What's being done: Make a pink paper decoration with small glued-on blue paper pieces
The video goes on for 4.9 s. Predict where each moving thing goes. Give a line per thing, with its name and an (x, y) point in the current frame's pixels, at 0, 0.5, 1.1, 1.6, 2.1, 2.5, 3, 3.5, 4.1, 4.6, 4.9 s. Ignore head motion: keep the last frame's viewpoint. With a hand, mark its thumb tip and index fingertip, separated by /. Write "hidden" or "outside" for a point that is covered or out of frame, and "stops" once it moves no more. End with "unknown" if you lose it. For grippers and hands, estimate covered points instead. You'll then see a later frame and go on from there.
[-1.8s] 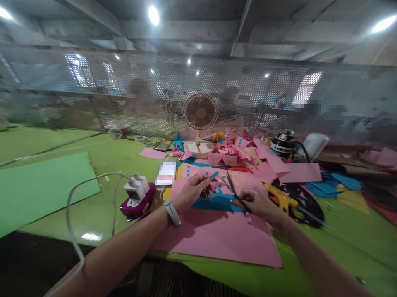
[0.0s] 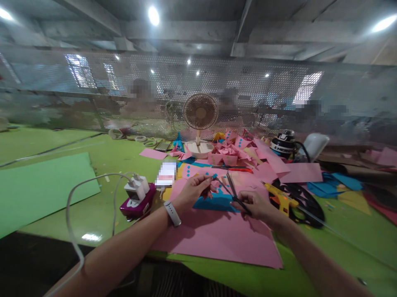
left hand: (214, 179)/(214, 187) (214, 179)/(213, 187) (213, 178)/(213, 186) (213, 178)/(213, 186) (214, 178)/(214, 185) (212, 176)/(215, 179) (213, 178)/(217, 180) stops

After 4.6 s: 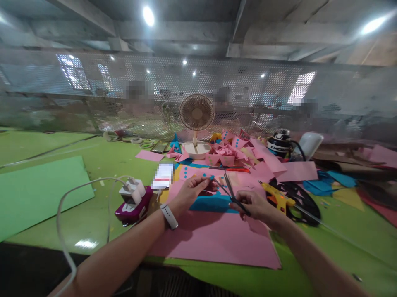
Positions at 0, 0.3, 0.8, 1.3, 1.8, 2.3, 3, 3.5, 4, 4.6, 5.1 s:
black-handled scissors: (234, 199) (234, 199) (235, 199) (235, 199) (235, 199) (234, 199) (235, 201) (235, 200) (234, 200) (235, 198) (236, 190)
right hand: (230, 208)/(239, 208) (229, 209)/(237, 209) (229, 207)/(237, 209) (230, 208)/(238, 209) (229, 208)/(238, 209) (229, 208)/(237, 209) (229, 208)/(236, 209) (228, 208)/(237, 210) (228, 208)/(237, 209) (230, 205)/(239, 208) (232, 194)/(238, 201)

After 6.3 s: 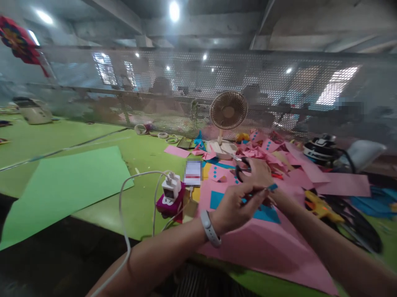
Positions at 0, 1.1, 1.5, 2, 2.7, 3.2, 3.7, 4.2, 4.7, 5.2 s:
black-handled scissors: (239, 167) (276, 196) (275, 202) stops
small blue paper strip: (272, 188) (253, 176) (254, 178) (255, 180) stops
left hand: (269, 193)/(274, 196) (252, 178)/(256, 181) (255, 181)/(257, 184) (255, 182)/(259, 186) (255, 183)/(256, 187) (255, 184)/(257, 187) (256, 184)/(257, 187) (255, 183)/(257, 186) (254, 182)/(254, 188) (253, 182)/(252, 188)
right hand: (236, 171)/(240, 161) (281, 204)/(279, 212) (277, 211)/(275, 216) (276, 214)/(276, 218) (277, 215)/(279, 221) (276, 213)/(277, 220) (276, 213)/(277, 220) (274, 214)/(275, 219) stops

